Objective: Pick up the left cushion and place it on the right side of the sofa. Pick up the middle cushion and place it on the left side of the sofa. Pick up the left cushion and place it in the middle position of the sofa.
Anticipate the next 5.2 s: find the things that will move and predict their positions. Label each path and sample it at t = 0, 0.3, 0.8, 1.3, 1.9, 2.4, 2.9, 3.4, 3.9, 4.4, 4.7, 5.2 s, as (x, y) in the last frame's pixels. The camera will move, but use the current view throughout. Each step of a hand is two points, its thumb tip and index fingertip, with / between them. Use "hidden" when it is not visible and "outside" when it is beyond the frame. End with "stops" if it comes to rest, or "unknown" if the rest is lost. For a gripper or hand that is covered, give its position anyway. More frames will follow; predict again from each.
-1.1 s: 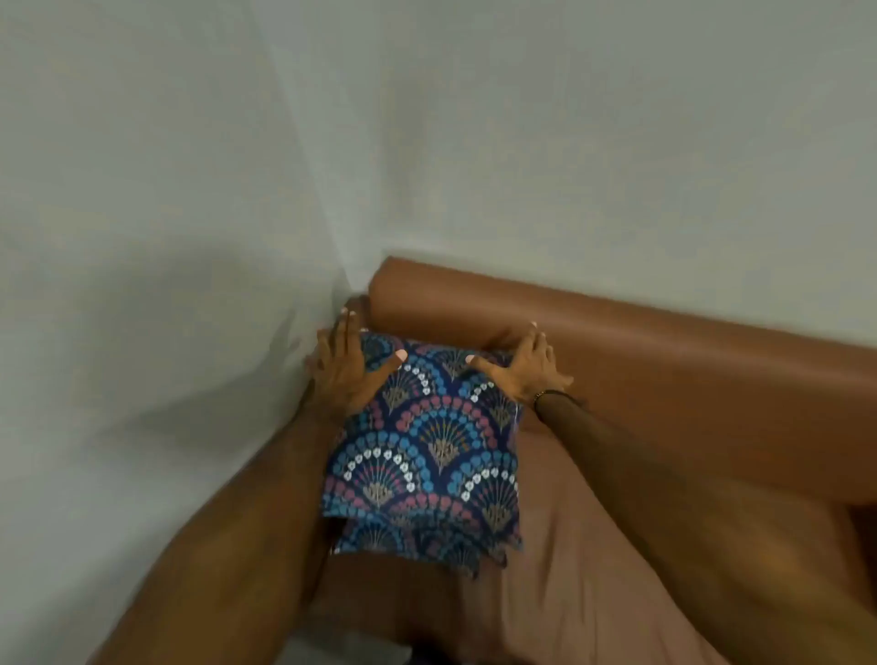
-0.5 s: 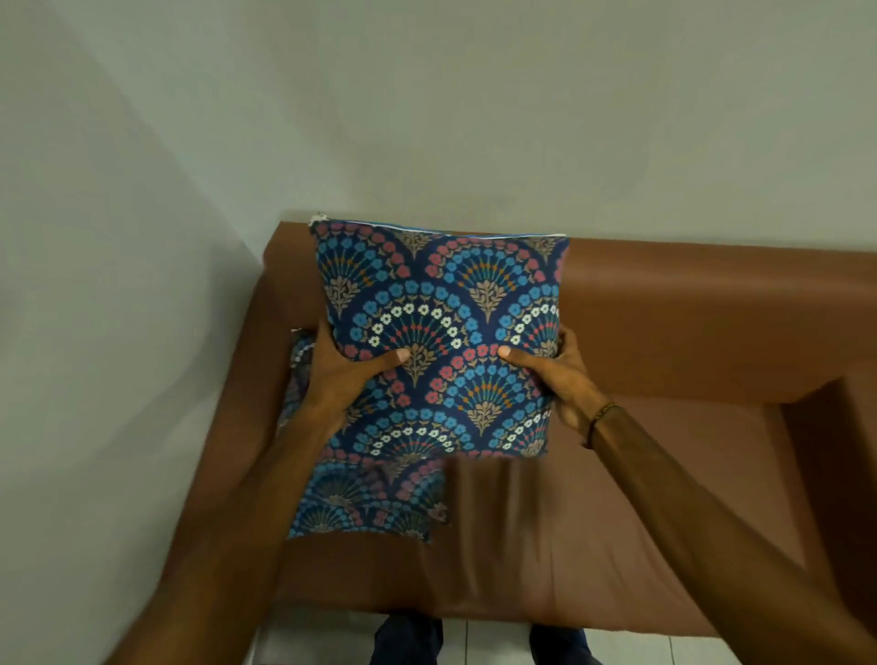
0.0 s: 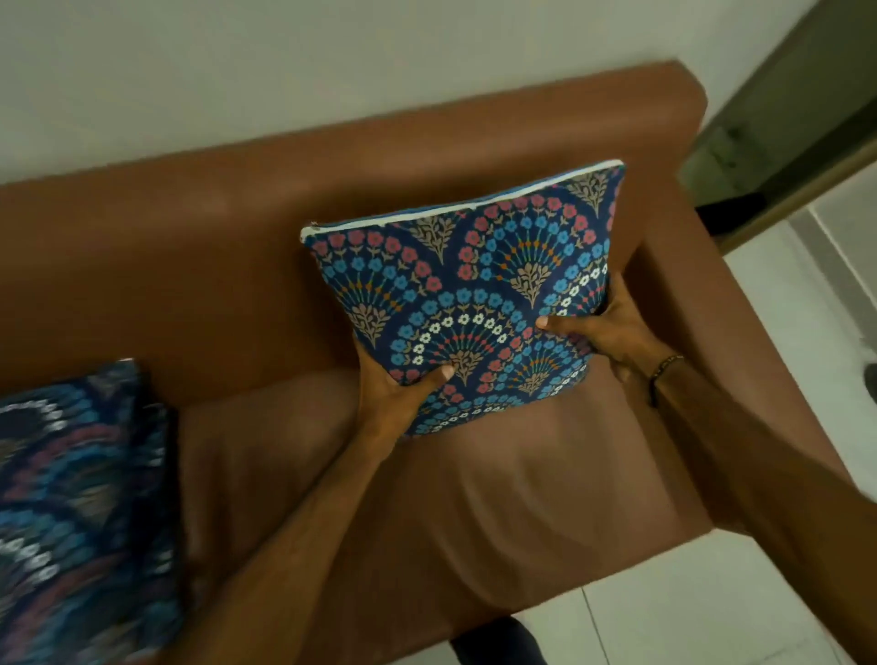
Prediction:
blue fan-patterned cushion: (473, 308) (573, 292) (585, 286) stops
blue fan-patterned cushion: (62, 507) (62, 507) (62, 507) outside (240, 335) (323, 353) (323, 353) (323, 353) (323, 353) (329, 343) (304, 351) (276, 357)
blue fan-patterned cushion: (159, 521) (159, 521) (159, 521) (159, 521) (159, 521) (159, 521) outside outside (19, 428) stops
left hand: (461, 376)/(396, 318) (545, 356)/(495, 308) (323, 401)/(285, 360) outside (197, 420)/(140, 376) (147, 483)/(122, 456) outside outside (20, 509)/outside (260, 410)/(203, 368) (252, 404)/(212, 391) (487, 398)/(439, 368)
right hand: (542, 325)/(584, 276) (620, 316)/(653, 298) (392, 422)/(436, 400) outside/(41, 474) (317, 381)/(333, 328) (282, 449)/(297, 443) (46, 547)/(80, 525) (28, 488)/(73, 421) (112, 479)/(134, 450) (342, 383)/(391, 327) (338, 395)/(385, 334) (555, 354)/(596, 332)

